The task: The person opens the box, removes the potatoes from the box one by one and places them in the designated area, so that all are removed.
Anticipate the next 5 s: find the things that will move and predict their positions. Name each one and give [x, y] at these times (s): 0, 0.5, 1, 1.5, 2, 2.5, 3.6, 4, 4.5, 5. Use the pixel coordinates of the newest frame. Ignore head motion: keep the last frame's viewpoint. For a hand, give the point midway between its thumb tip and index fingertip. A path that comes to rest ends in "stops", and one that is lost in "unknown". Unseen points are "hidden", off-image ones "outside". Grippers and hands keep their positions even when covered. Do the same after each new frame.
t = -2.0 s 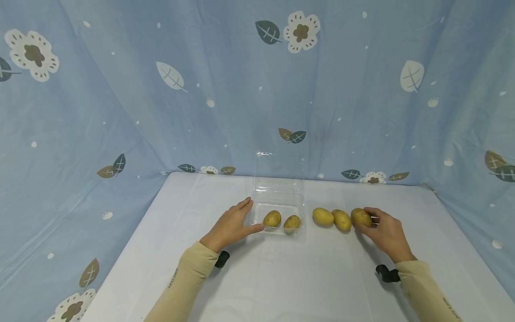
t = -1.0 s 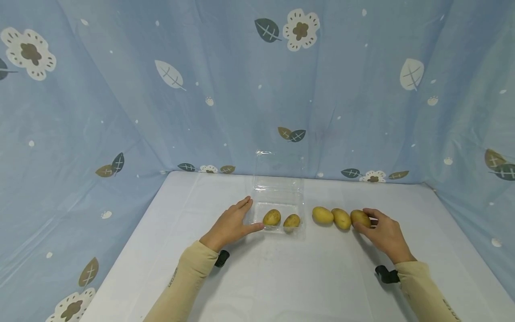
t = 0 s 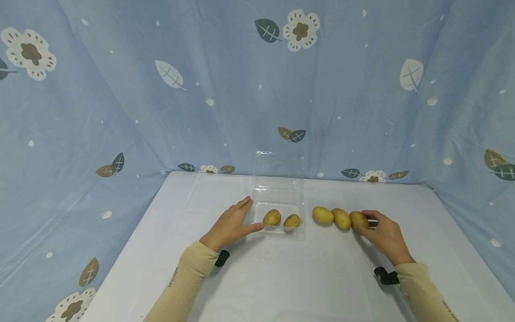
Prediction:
yellow oval potato: [272, 218] [272, 218] [272, 218] [272, 218] [272, 218] [271, 218] [270, 218] [272, 215] [281, 207] [301, 207]
right hand: [358, 222] [360, 213] [337, 202] [299, 201] [275, 210] [265, 220] [264, 221] [266, 217] [276, 211] [297, 210]

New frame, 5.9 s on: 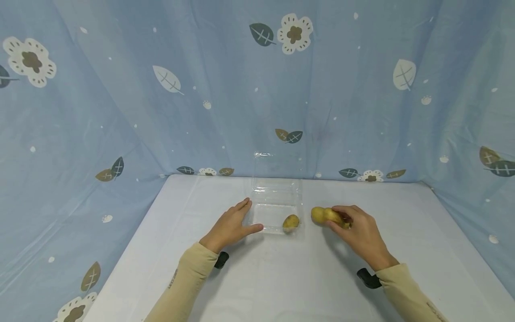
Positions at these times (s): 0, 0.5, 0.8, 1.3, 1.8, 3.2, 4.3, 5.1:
yellow oval potato: [334, 216] [339, 223] [339, 226] [337, 228] [335, 230] [333, 232] hidden hidden
right hand: [330, 219] [336, 224] [335, 227] [333, 228] [331, 230] [331, 222] [297, 214] [282, 220]

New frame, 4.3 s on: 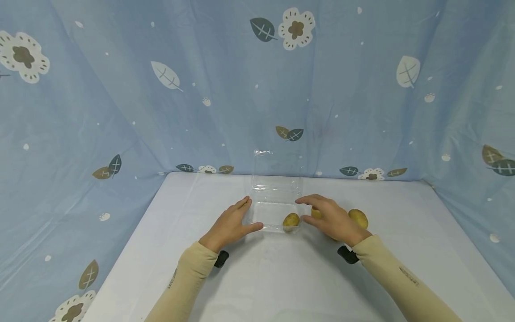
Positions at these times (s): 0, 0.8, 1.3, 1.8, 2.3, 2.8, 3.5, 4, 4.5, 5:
small yellow potato: [291, 222] [291, 222] [289, 221] [287, 220] [287, 220] [286, 219] [287, 216] [288, 215] [290, 213] [299, 210]
right hand: [298, 213] [282, 219] [281, 224] [281, 225] [281, 225] [279, 223] [280, 220] [282, 219] [285, 217] [294, 215]

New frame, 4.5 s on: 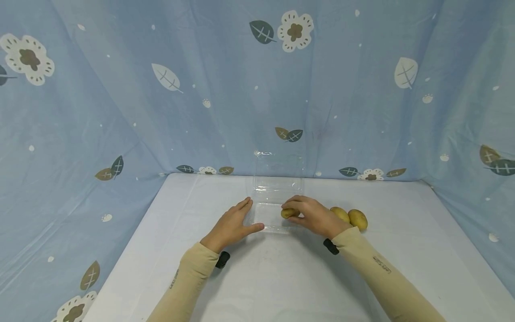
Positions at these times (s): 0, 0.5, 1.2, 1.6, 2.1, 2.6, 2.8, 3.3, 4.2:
small yellow potato: [290, 213] [298, 210] [317, 212] [334, 214] [350, 218] [356, 225] [355, 226] [355, 229] [355, 232]
right hand: [285, 217] [294, 215] [311, 216] [328, 218] [346, 221] [352, 226] stops

